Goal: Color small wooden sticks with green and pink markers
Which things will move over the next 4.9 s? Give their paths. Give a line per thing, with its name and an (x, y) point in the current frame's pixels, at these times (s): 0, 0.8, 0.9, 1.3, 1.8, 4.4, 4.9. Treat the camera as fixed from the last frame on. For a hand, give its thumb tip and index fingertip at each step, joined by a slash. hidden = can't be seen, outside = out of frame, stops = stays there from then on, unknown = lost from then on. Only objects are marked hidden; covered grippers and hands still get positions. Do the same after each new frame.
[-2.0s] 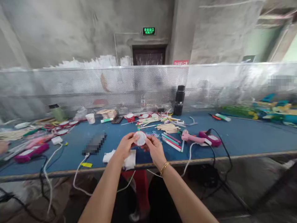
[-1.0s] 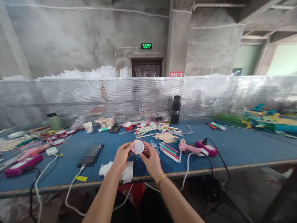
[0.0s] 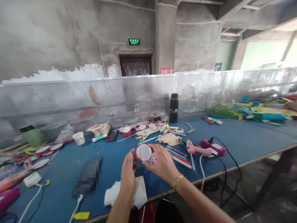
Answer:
red round lid with white top: (144, 152) (127, 129) stops
translucent glue stick: (125, 139) (125, 139) (125, 139) (125, 139) (125, 139) (126, 144) (130, 120)
left hand: (131, 152)/(134, 150) (137, 158)/(138, 153) (138, 158)/(138, 154) (138, 159)/(139, 154) (140, 157)/(143, 157) stops
right hand: (144, 161)/(145, 147) (126, 132)/(130, 127) (126, 133)/(130, 128) (131, 132)/(134, 129) (132, 134)/(132, 136) (134, 137)/(135, 138) (139, 119)/(137, 118)

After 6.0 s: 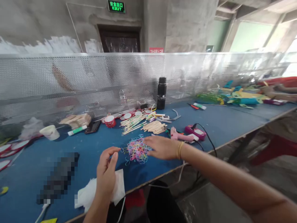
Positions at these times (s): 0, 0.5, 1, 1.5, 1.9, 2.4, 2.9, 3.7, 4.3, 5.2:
pile of colorful rubber bands: (137, 151) (135, 148) (132, 153) (130, 153) (129, 153) (128, 158) (123, 156) (125, 158) stops
left hand: (115, 152)/(118, 151) (116, 152)/(117, 151) (116, 153)/(118, 151) (115, 154)/(118, 152) (110, 153)/(115, 153) (103, 151)/(109, 149) (109, 139)/(111, 138) (106, 129)/(107, 130) (115, 131)/(116, 130) (119, 133)/(123, 133)
right hand: (146, 153)/(141, 143) (125, 167)/(136, 146) (126, 143)/(137, 134) (126, 140)/(134, 133) (129, 155)/(141, 140) (115, 150)/(123, 138) (122, 152)/(122, 142) (147, 125)/(145, 125) (127, 125)/(128, 122) (134, 122)/(135, 122)

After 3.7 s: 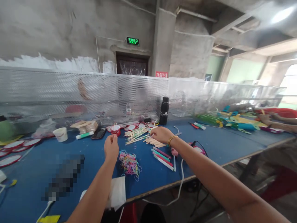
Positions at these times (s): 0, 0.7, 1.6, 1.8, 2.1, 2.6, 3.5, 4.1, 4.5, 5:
left hand: (116, 135)/(117, 136) (124, 137)/(125, 137) (127, 140)/(130, 141) (126, 139)/(128, 140) (121, 137)/(123, 137) (121, 136)/(123, 137) (120, 136)/(122, 137) (121, 135)/(122, 137) (127, 138)/(128, 139) (126, 137)/(127, 138)
right hand: (153, 136)/(150, 135) (133, 135)/(133, 132) (140, 133)/(140, 133) (136, 132)/(136, 131) (131, 138)/(132, 137) (132, 142)/(132, 142) (134, 136)/(133, 137) (136, 148)/(135, 148) (140, 150)/(139, 150) (140, 149)/(140, 150)

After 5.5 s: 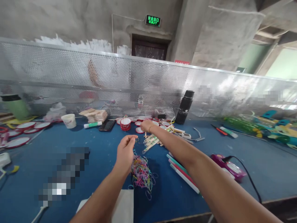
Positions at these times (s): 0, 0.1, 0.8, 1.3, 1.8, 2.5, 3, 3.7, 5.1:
left hand: (137, 137)/(137, 138) (136, 137)/(137, 138) (135, 135)/(135, 137) (134, 134)/(133, 136) (134, 134)/(132, 136) stops
right hand: (140, 129)/(141, 127) (139, 130)/(140, 126) (141, 131)/(141, 131) (147, 152)/(144, 153) (138, 139)/(137, 141) (173, 202)/(165, 203) (144, 135)/(147, 134) (145, 132)/(145, 131) (145, 127)/(146, 128)

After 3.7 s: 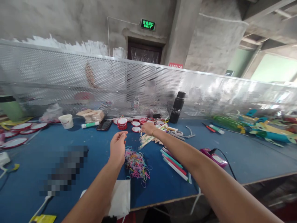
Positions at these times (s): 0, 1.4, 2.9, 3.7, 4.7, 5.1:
right hand: (140, 131)/(141, 130) (140, 126)/(141, 127) (142, 132)/(141, 132) (139, 127)/(140, 126) (159, 134)/(162, 133) (152, 139)/(143, 132)

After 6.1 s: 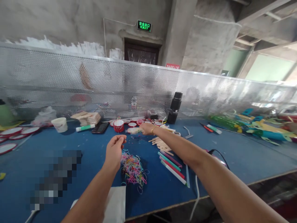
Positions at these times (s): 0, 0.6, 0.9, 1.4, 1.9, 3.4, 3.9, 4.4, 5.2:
bundle of thin green-marked wooden sticks: (137, 130) (147, 126) (143, 118) (135, 115) (135, 121) stops
shallow red lid with white top: (132, 131) (132, 131) (132, 131) (132, 131) (132, 131) (131, 132) (131, 134) (130, 148) (123, 159)
left hand: (127, 135)/(125, 138) (127, 136)/(125, 138) (128, 136)/(127, 139) (147, 166)/(147, 166) (145, 164)/(146, 166) unknown
right hand: (143, 134)/(140, 132) (140, 125)/(140, 124) (139, 122)/(138, 123) (137, 120)/(139, 114) (139, 138)/(139, 139) (136, 135)/(134, 134) (134, 133)/(133, 135) (126, 152)/(127, 138) (122, 169)/(126, 144)

